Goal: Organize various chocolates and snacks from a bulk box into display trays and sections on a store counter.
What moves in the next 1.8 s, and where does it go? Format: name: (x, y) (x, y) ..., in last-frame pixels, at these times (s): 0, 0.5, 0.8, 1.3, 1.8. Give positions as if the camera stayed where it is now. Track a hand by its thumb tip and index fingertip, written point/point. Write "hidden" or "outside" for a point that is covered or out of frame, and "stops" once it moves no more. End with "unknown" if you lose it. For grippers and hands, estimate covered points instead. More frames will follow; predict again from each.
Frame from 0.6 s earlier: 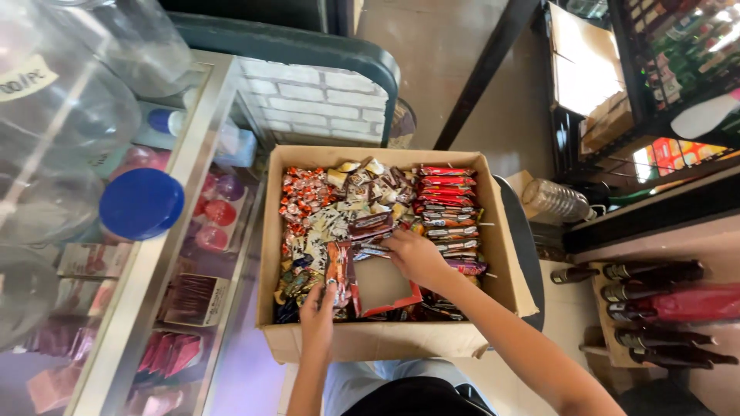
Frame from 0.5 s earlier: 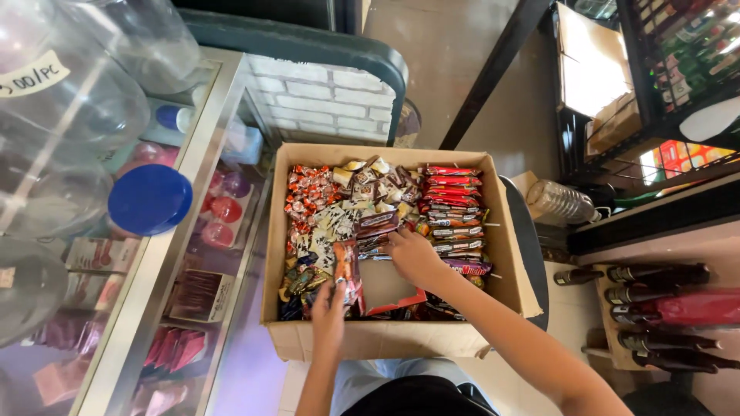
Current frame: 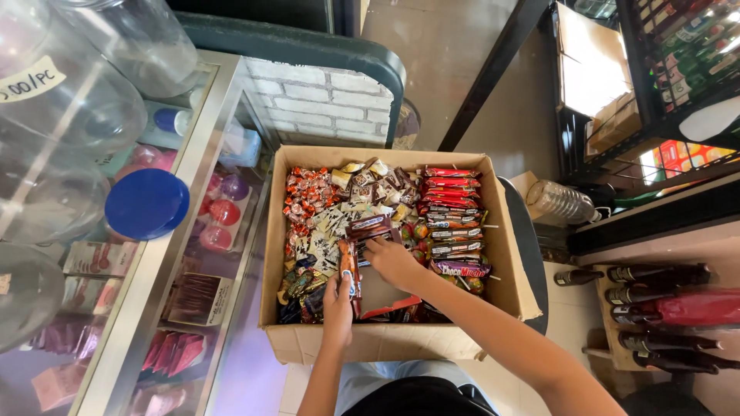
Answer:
orange and brown chocolate bars: (348, 269) (349, 270) (355, 263) (366, 243) (368, 242)
left hand: (346, 276)/(354, 278) (351, 279)/(353, 279) (355, 275)/(346, 266) (367, 265)/(367, 252) (361, 264)/(369, 246)
right hand: (382, 265)/(372, 256) (376, 259)/(368, 250) (385, 250)/(380, 239) (400, 270)/(405, 242) (404, 263)/(407, 244)

